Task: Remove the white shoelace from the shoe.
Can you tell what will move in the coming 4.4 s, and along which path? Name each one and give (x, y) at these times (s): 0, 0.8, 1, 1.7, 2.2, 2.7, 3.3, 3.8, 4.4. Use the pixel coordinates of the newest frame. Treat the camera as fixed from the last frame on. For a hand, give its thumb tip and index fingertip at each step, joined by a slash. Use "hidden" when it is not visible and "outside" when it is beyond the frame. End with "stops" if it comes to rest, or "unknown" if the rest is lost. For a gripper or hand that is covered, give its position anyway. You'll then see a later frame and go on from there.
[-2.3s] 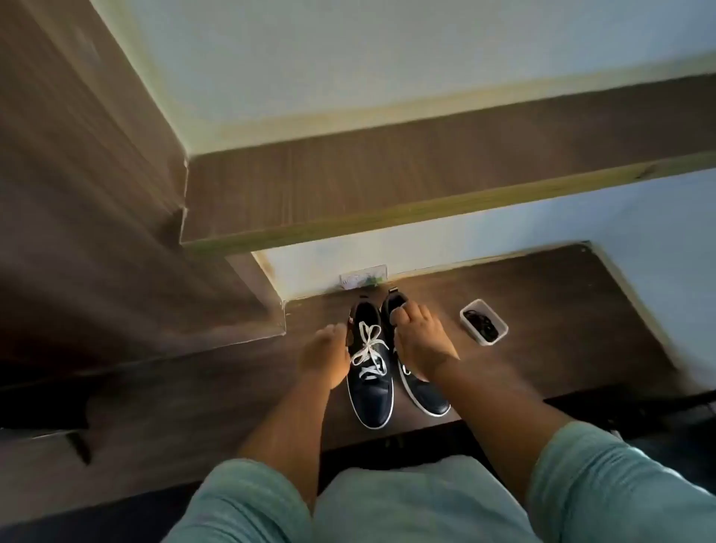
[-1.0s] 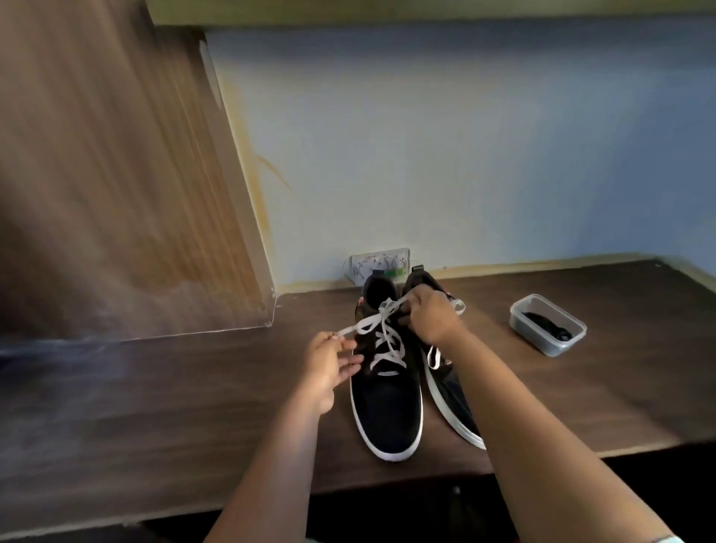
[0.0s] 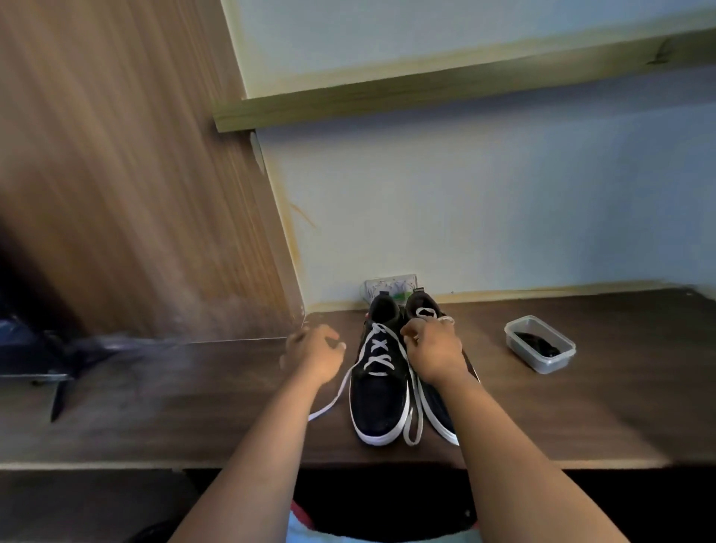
white shoelace: (377, 354) (378, 351) (380, 348) (368, 334) (371, 348) (376, 348) (388, 337) (375, 370) (376, 356)
left hand: (342, 340)/(336, 334) (368, 328)/(373, 320) (376, 330)/(380, 327) (349, 301)/(350, 287) (313, 339)/(287, 337) (367, 329)/(370, 314) (374, 335)/(379, 326) (375, 337)/(372, 337) (358, 344)/(359, 344)
right hand: (410, 331)/(404, 329) (394, 330)/(395, 332) (400, 321)/(403, 316) (388, 334)/(389, 333) (389, 329)/(387, 336) (375, 349)/(382, 342) (398, 322)/(411, 358) (381, 346)/(375, 338) (387, 341)/(386, 344)

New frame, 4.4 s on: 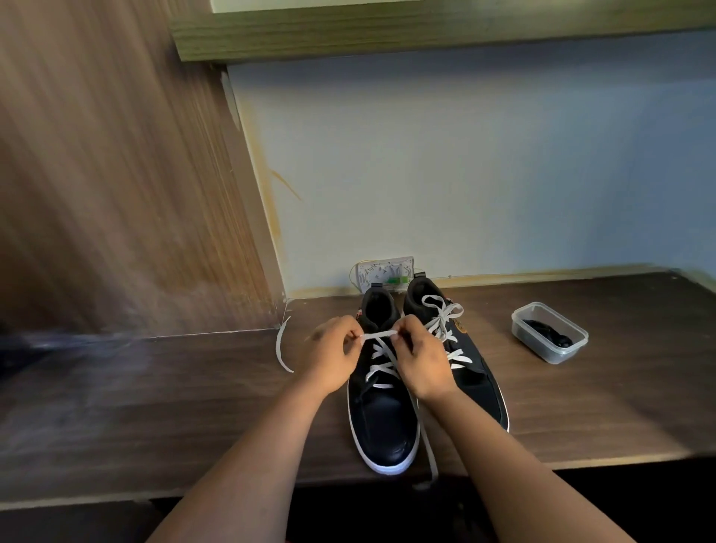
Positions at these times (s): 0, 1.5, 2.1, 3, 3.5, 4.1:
left hand: (360, 338)/(361, 339) (353, 323)/(322, 284) (373, 328)/(366, 317) (360, 335)/(353, 333) stops
right hand: (395, 335)/(394, 337) (411, 329)/(406, 298) (386, 327)/(398, 330) (432, 286)/(417, 302) (416, 287)/(404, 293) (403, 301)/(391, 312)

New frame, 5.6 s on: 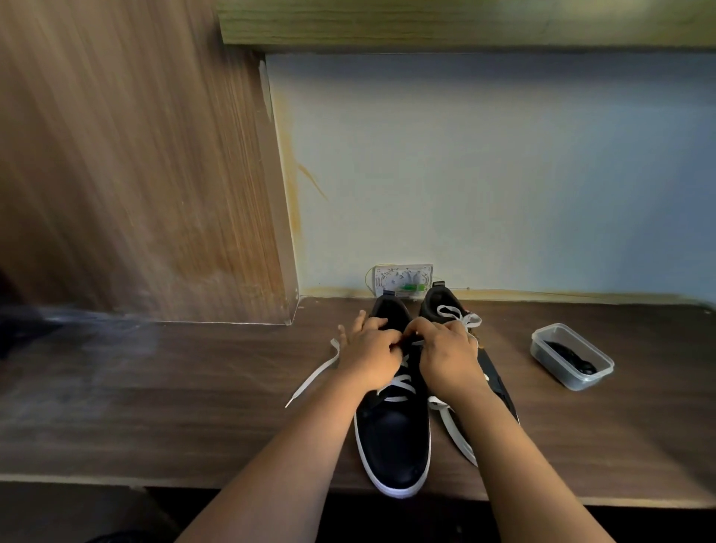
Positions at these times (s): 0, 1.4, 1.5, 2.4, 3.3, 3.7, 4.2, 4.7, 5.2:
white shoelace: (399, 378) (372, 362) (369, 371) (405, 356) (422, 364) (399, 379) (400, 378) (398, 373) (391, 373)
left hand: (397, 342)/(404, 339) (309, 289)/(316, 301) (337, 321)/(331, 358) (355, 322)/(361, 329) (378, 339)/(376, 357) (385, 349)/(390, 356) (392, 350)/(392, 361) (381, 337)/(378, 364) (375, 321)/(364, 345)
right hand: (431, 346)/(407, 329) (436, 352)/(407, 331) (420, 338)/(407, 327) (548, 276)/(565, 312) (507, 317)/(501, 288) (421, 360)/(386, 326) (422, 364)/(396, 325) (432, 364)/(400, 327) (435, 366)/(398, 330)

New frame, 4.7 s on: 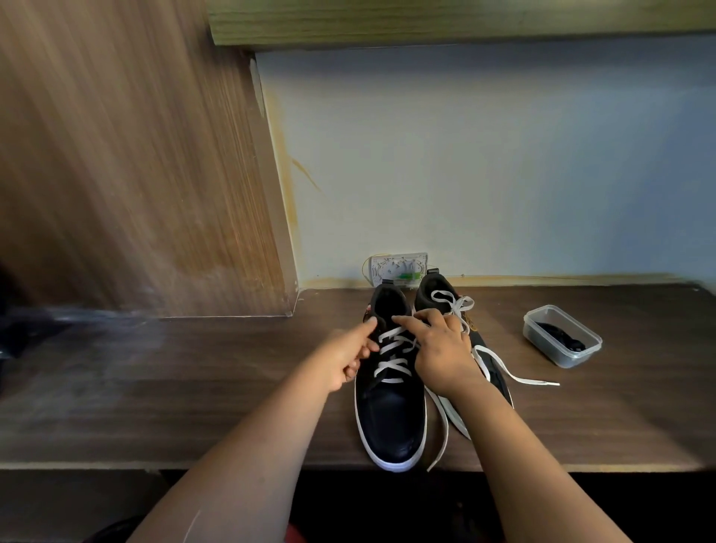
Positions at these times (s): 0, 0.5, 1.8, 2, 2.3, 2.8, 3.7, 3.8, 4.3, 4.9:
white shoelace: (394, 355) (386, 354) (359, 374) (373, 369) (394, 360) (396, 347) (397, 372) (397, 372) (401, 374) (386, 364)
left hand: (377, 322)/(375, 348) (370, 307)/(361, 330) (290, 288)/(291, 294) (334, 336)/(322, 321) (381, 341)/(382, 335) (390, 344)/(389, 334) (409, 328)/(386, 323) (411, 347)/(393, 335) (403, 332)/(399, 334) (392, 313)/(370, 313)
right hand: (426, 346)/(395, 312) (429, 347)/(393, 315) (421, 345)/(398, 308) (415, 363)/(408, 315) (446, 400)/(439, 368) (433, 289)/(411, 243) (419, 344)/(395, 323) (418, 349)/(395, 325) (431, 345)/(400, 321) (435, 340)/(401, 320)

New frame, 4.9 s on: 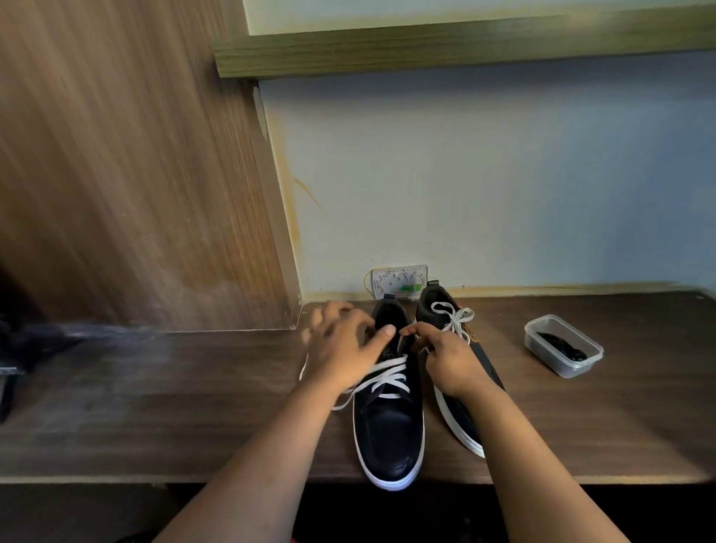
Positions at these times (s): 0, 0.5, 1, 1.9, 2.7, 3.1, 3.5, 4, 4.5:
white shoelace: (386, 376) (374, 370) (369, 380) (373, 389) (390, 377) (383, 389) (396, 375) (394, 382) (381, 376)
left hand: (392, 326)/(370, 326) (349, 306)/(358, 312) (339, 364)/(318, 353) (366, 352)/(364, 359) (365, 347)/(368, 359) (367, 347)/(370, 359) (367, 347)/(371, 358) (385, 355)/(369, 325) (271, 292)/(279, 304)
right hand: (435, 352)/(401, 332) (441, 355)/(405, 333) (430, 350)/(405, 327) (393, 384)/(391, 380) (422, 324)/(422, 338) (386, 353)/(385, 341) (446, 310)/(448, 304) (435, 294)/(430, 299) (425, 335)/(416, 332)

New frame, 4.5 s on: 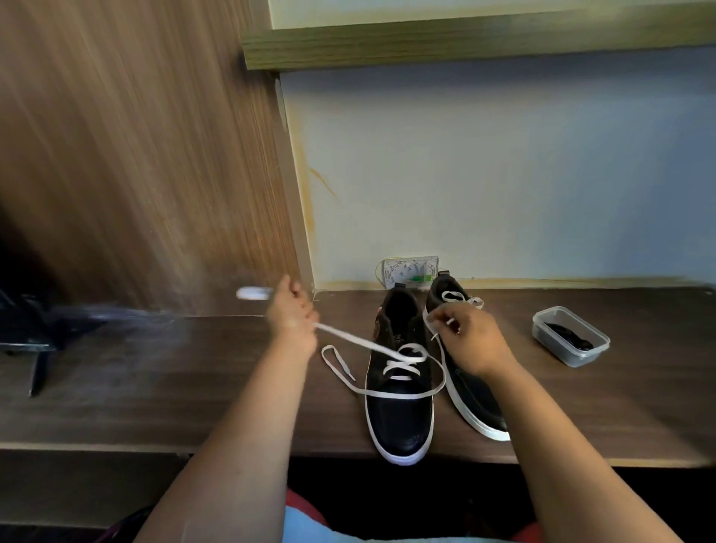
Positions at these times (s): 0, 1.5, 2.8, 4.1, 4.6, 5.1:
white shoelace: (394, 358) (407, 365) (368, 366) (410, 335) (436, 351) (411, 367)
left hand: (291, 276)/(298, 288) (413, 330)/(411, 318) (289, 291)/(306, 298) (425, 281)/(442, 274) (395, 348)/(386, 369) (384, 336)/(384, 345)
right hand: (437, 320)/(428, 318) (449, 341)/(425, 340) (447, 340)/(425, 337) (401, 332)/(401, 338) (463, 337)/(462, 295) (423, 345)/(399, 335)

